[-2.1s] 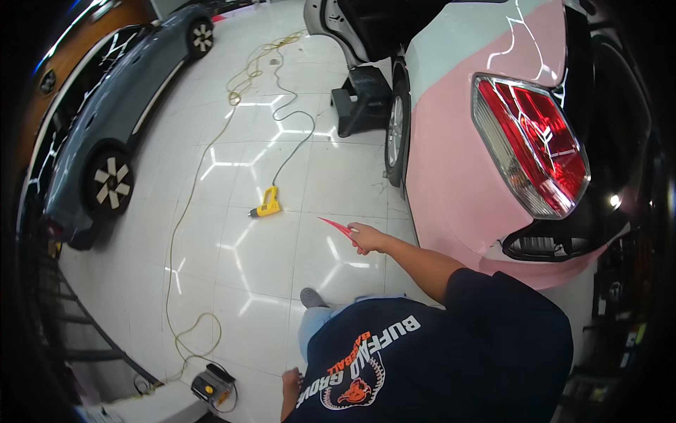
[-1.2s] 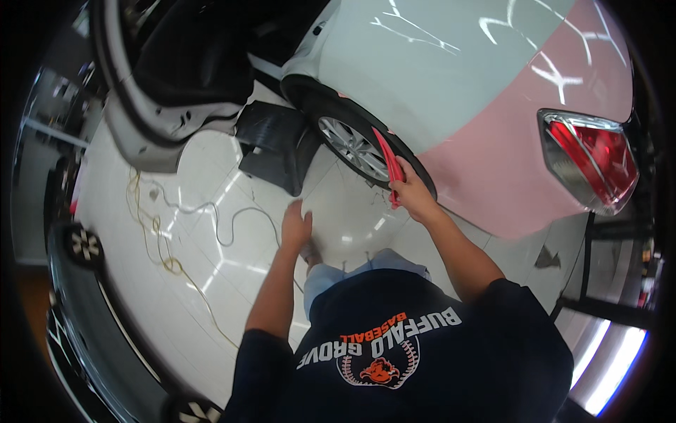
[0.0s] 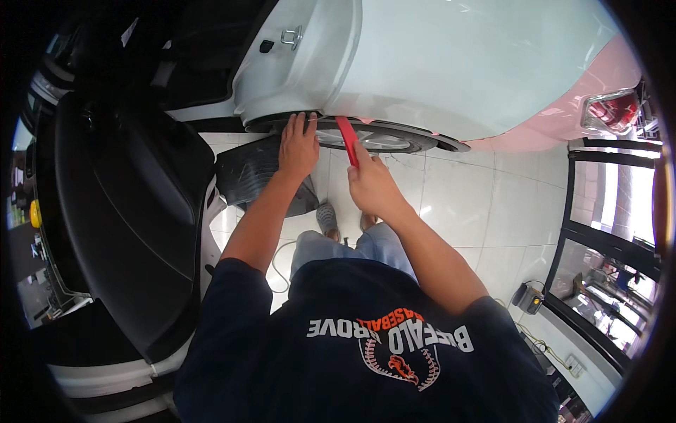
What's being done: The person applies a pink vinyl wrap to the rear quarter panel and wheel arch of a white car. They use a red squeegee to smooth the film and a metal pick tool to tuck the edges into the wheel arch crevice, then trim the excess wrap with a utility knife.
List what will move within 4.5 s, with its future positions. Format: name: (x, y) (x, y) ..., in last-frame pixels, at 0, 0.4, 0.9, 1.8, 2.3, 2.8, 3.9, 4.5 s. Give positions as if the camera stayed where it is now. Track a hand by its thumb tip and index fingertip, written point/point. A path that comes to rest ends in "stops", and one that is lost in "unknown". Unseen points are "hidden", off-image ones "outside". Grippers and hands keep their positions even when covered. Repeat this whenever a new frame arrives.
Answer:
red plastic wedge tool: (350, 142) (353, 155) (362, 147) (403, 143) (437, 159) (457, 166) (466, 176) (443, 164)
left hand: (314, 136)/(312, 114) (327, 139)/(326, 116) (319, 132)/(317, 115) (314, 128)/(316, 111) (338, 142)/(337, 123) (410, 129)/(410, 127) (404, 125)/(431, 112) (354, 117)/(377, 95)
right hand: (352, 171)/(360, 147) (341, 141)/(342, 151) (374, 175)/(374, 155) (402, 168)/(408, 154) (430, 184)/(437, 167) (462, 181)/(463, 165) (471, 185)/(471, 167) (449, 188)/(451, 167)

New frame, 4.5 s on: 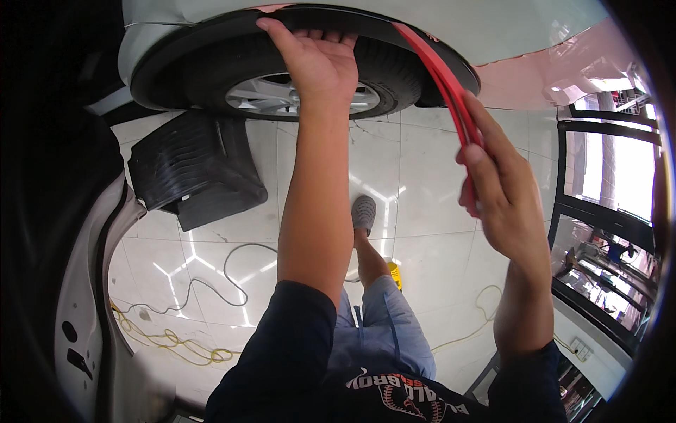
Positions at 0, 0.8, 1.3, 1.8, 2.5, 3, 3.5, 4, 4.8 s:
red plastic wedge tool: (452, 95) (298, 116) (188, 80) (240, 52) (211, 67) (267, 70) (245, 37) (195, 81) (384, 95)
left hand: (253, 24)/(309, 3) (199, 56)/(265, 36) (209, 51)/(228, 57) (218, 45)/(238, 42) (194, 62)/(238, 28) (218, 61)/(244, 32) (220, 56)/(262, 17) (228, 44)/(269, 24) (215, 52)/(271, 25)
right hand: (473, 147)/(468, 103) (330, 150)/(323, 93) (171, 63)/(197, 55) (231, 14)/(225, 23) (213, 28)/(213, 35) (251, 24)/(236, 24) outside/(222, 11) (216, 31)/(225, 13) (393, 42)/(348, 29)

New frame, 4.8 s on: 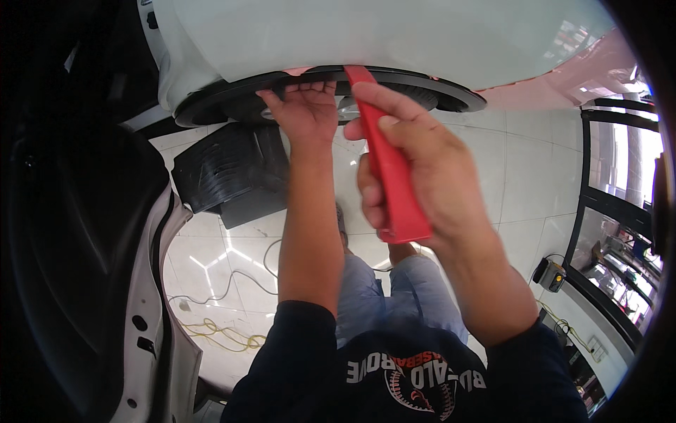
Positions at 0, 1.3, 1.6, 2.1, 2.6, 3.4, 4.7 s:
red plastic wedge tool: (387, 157) (385, 132) (387, 127) (392, 126) (361, 109) (374, 128) (374, 137)
left hand: (251, 91)/(296, 60) (289, 70)/(297, 61) (281, 68)/(285, 66) (286, 94)/(280, 74) (284, 88)/(283, 72) (249, 100)/(224, 82) (268, 104)/(266, 80)
right hand: (390, 122)/(360, 97) (382, 98)/(361, 83) (386, 92)/(360, 74) (392, 96)/(364, 82) (376, 84)/(332, 71) (375, 104)/(341, 95) (370, 108)/(341, 92)

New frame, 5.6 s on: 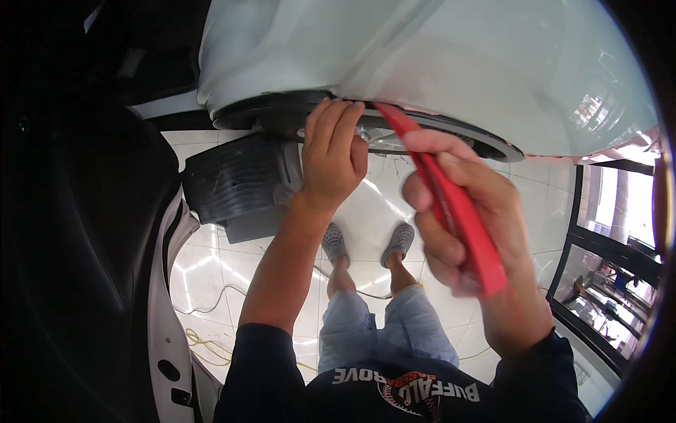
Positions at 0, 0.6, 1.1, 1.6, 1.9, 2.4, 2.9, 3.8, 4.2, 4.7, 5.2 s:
red plastic wedge tool: (449, 196) (320, 145) stops
left hand: (352, 129)/(360, 103) (369, 136)/(348, 102) (396, 142)/(402, 112) (405, 132)/(382, 108) (418, 112)/(402, 102) (365, 149)/(360, 112) (364, 147)/(377, 112) (378, 120)/(388, 102) (398, 136)/(407, 113) (402, 117)/(415, 104) (400, 122)/(411, 107)
right hand: (455, 157)/(411, 144) (415, 153)/(413, 124) (423, 177)/(425, 130) (424, 183)/(420, 167) (420, 255)/(413, 240) (470, 175)/(466, 151) (412, 156)/(415, 121) (425, 134)/(430, 111) (421, 137)/(424, 118) (425, 118)/(437, 106) (423, 118)/(429, 109)

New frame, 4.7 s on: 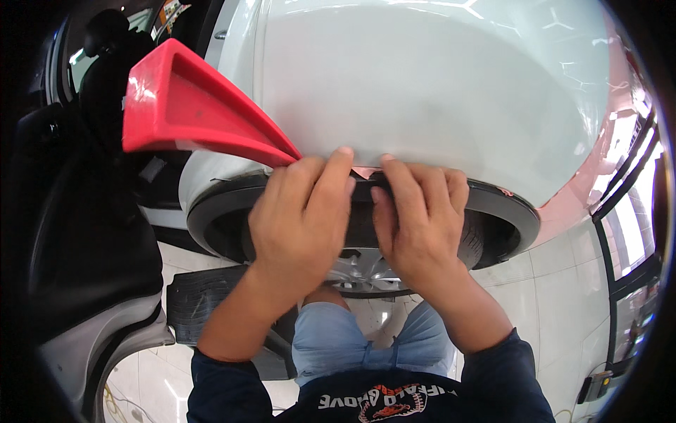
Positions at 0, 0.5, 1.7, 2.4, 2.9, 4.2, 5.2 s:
thin gray metal pick: hidden hidden hidden (209, 159) (350, 245) (409, 166) (402, 159)
left hand: (348, 191)/(352, 163) (343, 195)/(349, 167) (342, 201)/(346, 182) (164, 170)/(165, 165) (307, 242)/(305, 226) (348, 206)/(348, 183) (363, 187)/(364, 171)
right hand: (383, 192)/(382, 161) (376, 188)/(373, 167) (380, 177)/(376, 170) (374, 181)/(372, 167) (421, 271)/(397, 241) (395, 171)/(384, 155) (388, 173)/(376, 163)

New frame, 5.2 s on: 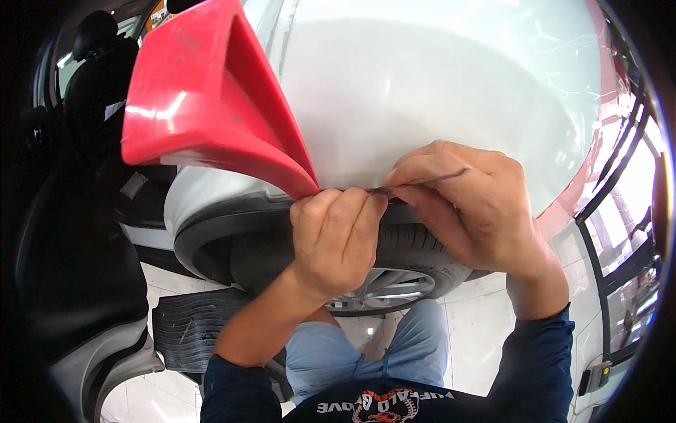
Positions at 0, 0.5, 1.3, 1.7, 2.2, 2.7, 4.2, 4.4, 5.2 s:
thin gray metal pick: (423, 181) (459, 191) (408, 189) (392, 202) (404, 198) hidden hidden hidden hidden
left hand: (372, 208)/(375, 192) (339, 218)/(343, 200) (363, 210)/(373, 196) (364, 221)/(367, 205) (377, 224)/(378, 205) (379, 223)/(373, 208) (385, 231)/(387, 204) (380, 230)/(385, 206) (363, 218)/(363, 194)
right hand: (407, 195)/(399, 186) (425, 196)/(418, 183) (458, 203)/(431, 171) (452, 229)/(450, 209) (457, 242)/(465, 221) (441, 223)/(443, 205) (426, 222)/(419, 209) (426, 225)/(417, 212) (469, 193)/(475, 185)

